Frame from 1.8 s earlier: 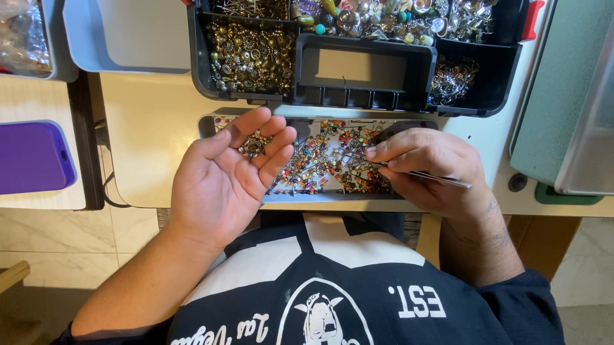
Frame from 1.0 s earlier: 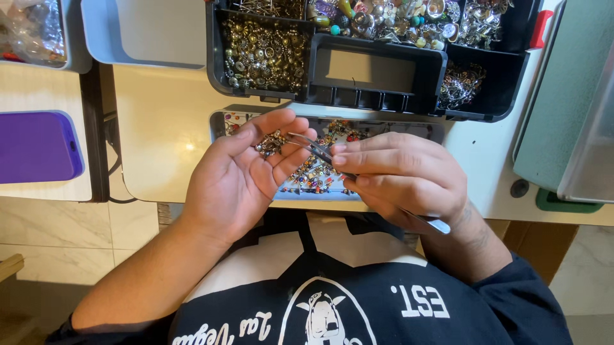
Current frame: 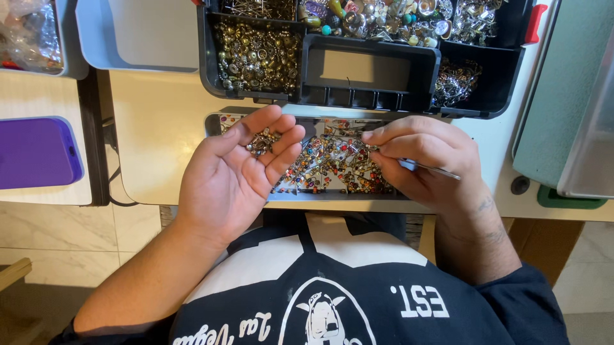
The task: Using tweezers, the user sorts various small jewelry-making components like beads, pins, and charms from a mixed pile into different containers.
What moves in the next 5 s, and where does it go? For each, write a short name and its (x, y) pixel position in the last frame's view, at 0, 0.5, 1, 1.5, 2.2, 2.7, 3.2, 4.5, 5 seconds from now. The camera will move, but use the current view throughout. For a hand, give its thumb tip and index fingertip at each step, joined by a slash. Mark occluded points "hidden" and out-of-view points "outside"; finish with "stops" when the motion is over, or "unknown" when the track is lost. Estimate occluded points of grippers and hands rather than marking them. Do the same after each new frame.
metal tweezers: (405, 161) (420, 161) (417, 169) (412, 177) (443, 167) (452, 169) (464, 168) (450, 184) (460, 194)
right hand: (372, 153)/(384, 156) (388, 153)/(400, 154) (387, 162)/(399, 163) (385, 176)/(393, 170) (416, 168)/(430, 152) (416, 164)/(430, 156) (441, 164)/(451, 163) (425, 177)/(435, 174) (427, 185)/(436, 185)

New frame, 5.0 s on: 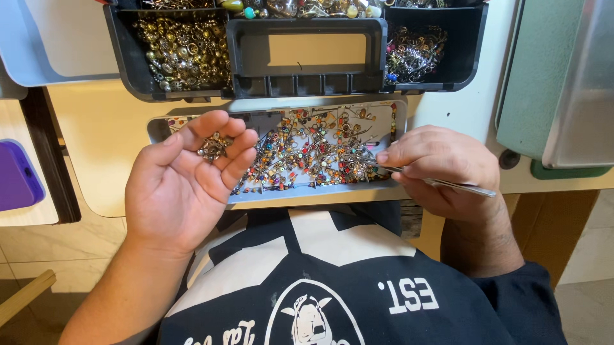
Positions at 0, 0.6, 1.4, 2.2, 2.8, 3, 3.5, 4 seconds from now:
metal tweezers: (429, 179) (420, 175) (419, 171) (419, 171) (418, 170) (431, 170) (419, 185) (381, 201)
bunch of small gold jewelry pieces: (214, 147) (217, 147) (257, 147) (259, 148) (252, 148) (257, 149) (281, 148) (246, 138)
left hand: (181, 140)/(222, 119) (187, 139)/(227, 120) (236, 134)/(283, 124) (238, 131)/(287, 124) (233, 130)/(278, 124) (239, 131)/(285, 126) (265, 132)/(309, 125) (223, 122)/(266, 110)
right hand: (395, 173)/(403, 171) (390, 170)/(398, 168) (388, 168)/(397, 165) (390, 166)/(395, 167) (393, 166)/(395, 167) (402, 164)/(407, 166) (393, 186)/(408, 178) (362, 202)/(366, 196)

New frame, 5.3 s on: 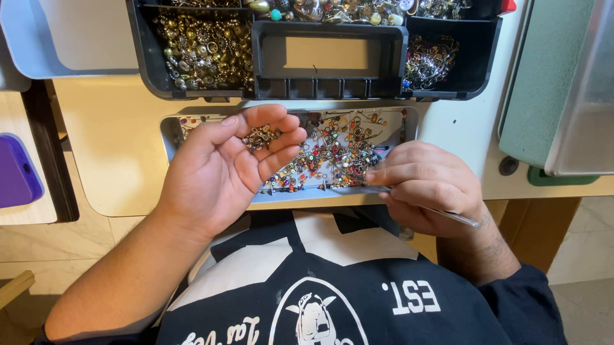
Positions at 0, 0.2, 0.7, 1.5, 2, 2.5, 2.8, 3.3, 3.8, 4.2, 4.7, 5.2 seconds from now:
metal tweezers: (408, 201) (404, 195) (405, 193) (436, 182) (451, 185) (428, 193) (434, 192) (466, 192) (458, 189) (454, 190) (460, 186) (456, 184)
right hand: (382, 198)/(390, 191) (379, 192)/(386, 186) (382, 192)/(389, 185) (412, 188)/(420, 186) (423, 185)/(433, 187) (406, 199)/(413, 198) (410, 195)/(415, 193) (439, 192)/(446, 194) (430, 188)/(439, 178) (423, 186)/(435, 174) (423, 177)/(436, 171) (418, 176)/(427, 168)

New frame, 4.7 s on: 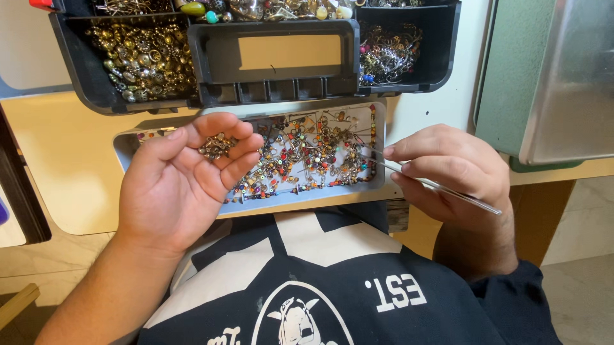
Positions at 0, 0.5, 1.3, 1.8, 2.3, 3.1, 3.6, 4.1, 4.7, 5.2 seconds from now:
metal tweezers: (426, 182) (424, 180) (410, 186) (426, 184) (416, 189) (388, 154) (391, 154) (393, 168) (391, 172) (383, 183)
bunch of small gold jewelry pieces: (217, 147) (216, 145) (217, 145) (217, 144) (215, 152) (83, 46) (137, 118) hidden hidden hidden
left hand: (183, 135)/(230, 122) (185, 134)/(229, 122) (186, 134)/(231, 121) (186, 133)/(233, 119) (180, 139)/(237, 119) (44, 35)/outside (97, 107)/(148, 89) (85, 51)/(129, 39) (140, 77)/(173, 74) (150, 69)/(178, 77)
right hand: (390, 175)/(401, 168) (386, 173)/(394, 166) (370, 179)/(378, 169) (385, 172)/(393, 169) (373, 175)/(378, 170) (361, 143)/(371, 143) (362, 140)/(371, 143) (366, 155)/(376, 156) (369, 163)/(381, 160) (357, 176)/(371, 170)

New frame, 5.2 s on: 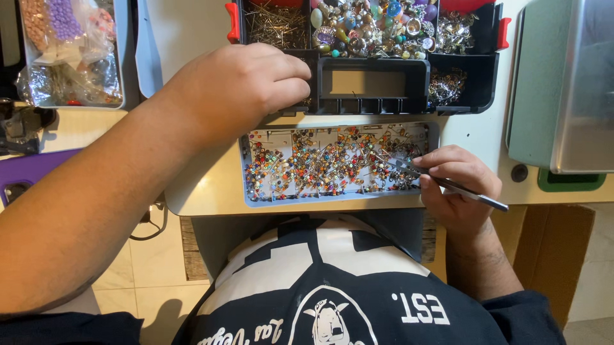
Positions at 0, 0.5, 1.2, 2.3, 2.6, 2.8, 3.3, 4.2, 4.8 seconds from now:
metal tweezers: (443, 182) (466, 184) (462, 177) (455, 174) (459, 179) (459, 169) (436, 178) (392, 136) (389, 151)
left hand: (273, 87)/(294, 93) (272, 105)/(297, 89) (256, 90)/(296, 92) (276, 213)/(253, 132) (275, 202)/(255, 127) (281, 199)/(256, 128) (283, 203)/(255, 130) (245, 169)/(245, 134) (240, 153)/(246, 133)
right hand: (421, 177)/(432, 171) (465, 176)/(474, 175) (463, 175)/(465, 170) (474, 169)/(468, 166) (481, 179)/(475, 174) (482, 170)/(476, 165) (421, 178)/(442, 180) (372, 142)/(381, 130) (367, 157)/(376, 144)

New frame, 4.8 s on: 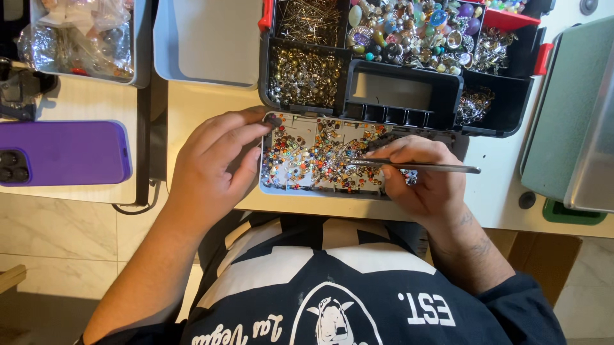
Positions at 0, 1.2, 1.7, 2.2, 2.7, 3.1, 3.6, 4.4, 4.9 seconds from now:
metal tweezers: (411, 165) (374, 170) (388, 162) (338, 164) (333, 162) (322, 172) (328, 179) (334, 178) (336, 164)
small white bead: hidden hidden hidden hidden hidden (242, 161) (238, 164) (233, 167) (198, 152)
left hand: (254, 146)/(264, 127) (233, 147)/(251, 132) (192, 133)/(214, 98) (204, 133)/(225, 105) (214, 143)/(234, 122) (225, 150)/(249, 128) (230, 156)/(226, 120) (215, 159)/(235, 134) (164, 148)/(185, 111)
right hand: (386, 168)/(398, 156) (346, 170)/(352, 163) (349, 165)/(361, 150) (320, 168)/(321, 160) (321, 164)/(318, 158) (299, 178)/(305, 164) (313, 184)/(315, 178) (319, 180)/(321, 175) (318, 167)/(322, 158)

